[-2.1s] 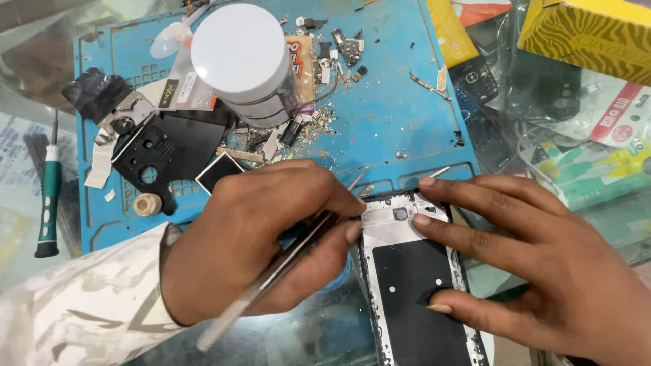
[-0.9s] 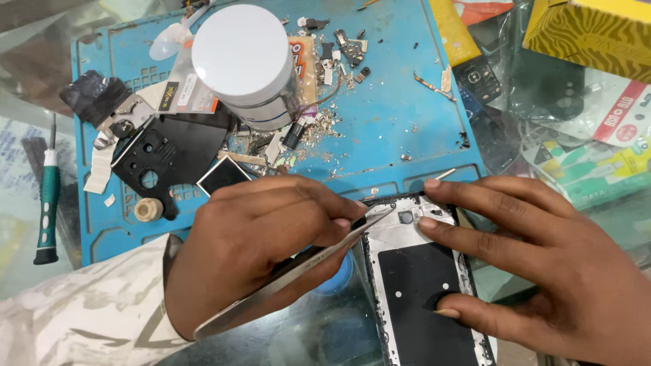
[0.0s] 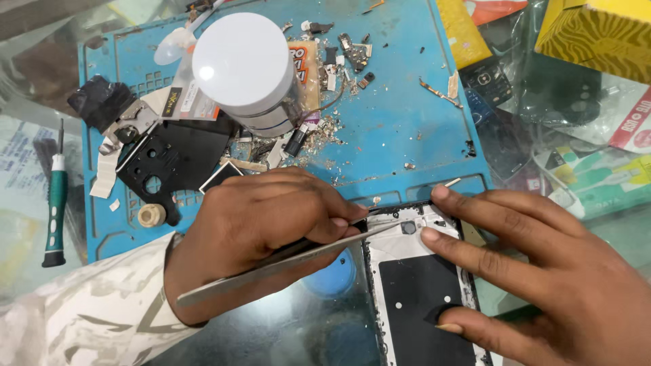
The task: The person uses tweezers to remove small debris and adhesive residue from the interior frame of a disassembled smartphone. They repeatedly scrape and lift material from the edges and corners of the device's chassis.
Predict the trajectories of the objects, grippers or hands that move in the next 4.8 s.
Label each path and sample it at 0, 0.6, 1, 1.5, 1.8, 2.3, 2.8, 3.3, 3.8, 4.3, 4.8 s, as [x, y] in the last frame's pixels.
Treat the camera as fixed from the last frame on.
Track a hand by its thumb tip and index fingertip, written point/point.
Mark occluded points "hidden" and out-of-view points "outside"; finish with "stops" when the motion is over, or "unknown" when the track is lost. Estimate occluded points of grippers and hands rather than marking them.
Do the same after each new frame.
metal tweezers: [288, 263] [303, 292] [290, 260] [292, 281] [286, 283] [292, 279] [286, 250] [284, 241] [281, 238] [287, 265] [291, 247]
left hand: [343, 252]/[332, 233] [360, 251]/[353, 234] [354, 249]/[346, 233] [361, 250]/[355, 232] [363, 251]/[357, 235] [362, 248]/[342, 236] [362, 250]/[352, 235] [357, 248]/[343, 234] [354, 250]/[340, 237] [358, 243]/[347, 231] [358, 251]/[358, 239]

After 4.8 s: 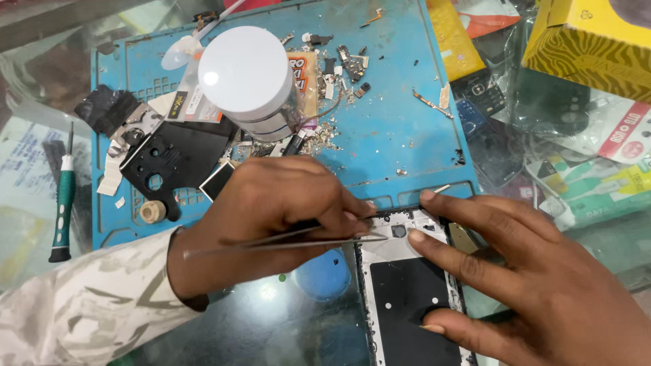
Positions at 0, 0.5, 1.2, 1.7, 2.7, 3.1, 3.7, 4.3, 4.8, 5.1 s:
metal tweezers: [285, 245] [274, 241] [277, 232] [282, 276] [276, 263] [278, 245] [277, 230] [271, 228] [332, 322] outside
disassembled smartphone chassis: [411, 303] [411, 300] [410, 300] [411, 302] [410, 301] [411, 302] [412, 302] [415, 303] [414, 307] [420, 315]
left hand: [349, 250]/[349, 237] [353, 239]/[336, 233] [347, 244]/[334, 233] [351, 245]/[339, 235] [350, 244]/[341, 240] [350, 247]/[339, 234] [352, 241]/[324, 228] [347, 246]/[318, 235] [359, 297]/[364, 285] outside
right hand: [432, 327]/[415, 239] [436, 321]/[417, 236] [432, 322]/[415, 237] [435, 323]/[416, 239] [434, 322]/[415, 237] [434, 322]/[415, 238] [434, 319]/[420, 239] [436, 320]/[419, 239] [417, 243]/[404, 202] [380, 234]/[374, 207]

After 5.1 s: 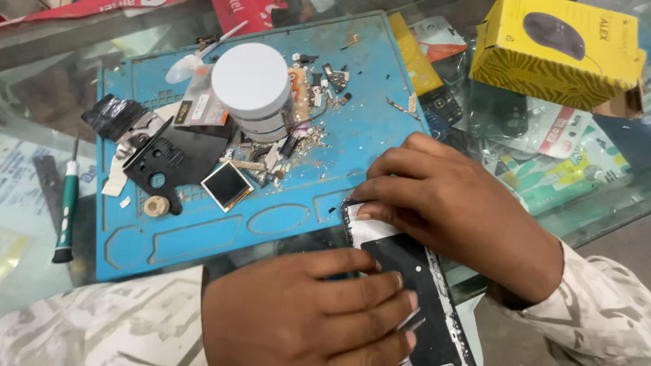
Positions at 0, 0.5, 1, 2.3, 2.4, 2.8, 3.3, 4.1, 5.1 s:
metal tweezers: [366, 351] [398, 334] [397, 320] [394, 311] stops
left hand: [366, 356]/[405, 334] [379, 341]/[398, 332] [370, 337]/[398, 328] [364, 319]/[396, 315] [363, 321]/[396, 316] [365, 325]/[395, 321] [371, 337]/[390, 324] [369, 335]/[392, 323] [363, 331]/[395, 322]
right hand: [364, 220]/[358, 198] [364, 215]/[366, 201] [384, 219]/[373, 193] [384, 232]/[385, 215] [383, 230]/[385, 212] [387, 227]/[377, 197] [380, 213]/[375, 192] [447, 135]/[446, 120] [460, 129]/[457, 110]

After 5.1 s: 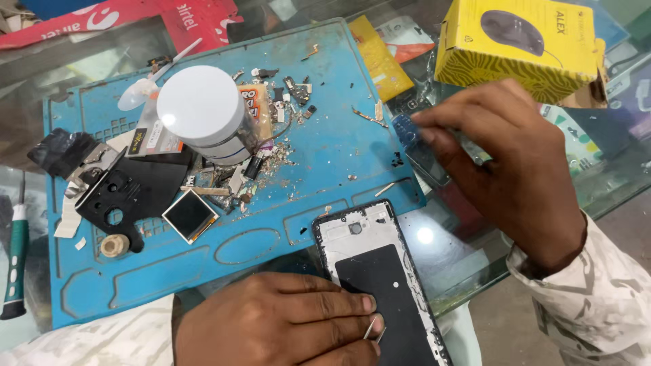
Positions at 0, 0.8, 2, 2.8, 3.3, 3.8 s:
metal tweezers: [370, 330] hidden hidden [378, 316] hidden hidden
disassembled smartphone chassis: [377, 292] [380, 290] [376, 288] [381, 279] [370, 284] [374, 285]
yellow computer mouse box: [517, 51] [517, 51] [517, 51] [517, 51] [537, 38] [541, 39]
left hand: [339, 355]/[372, 344] [336, 327]/[370, 311] [333, 329]/[372, 314] [348, 332]/[376, 319] [336, 319]/[366, 307] [334, 319]/[363, 306]
right hand: [430, 134]/[425, 115] outside [624, 73]/[648, 47] [563, 66]/[564, 20] [562, 49]/outside unknown

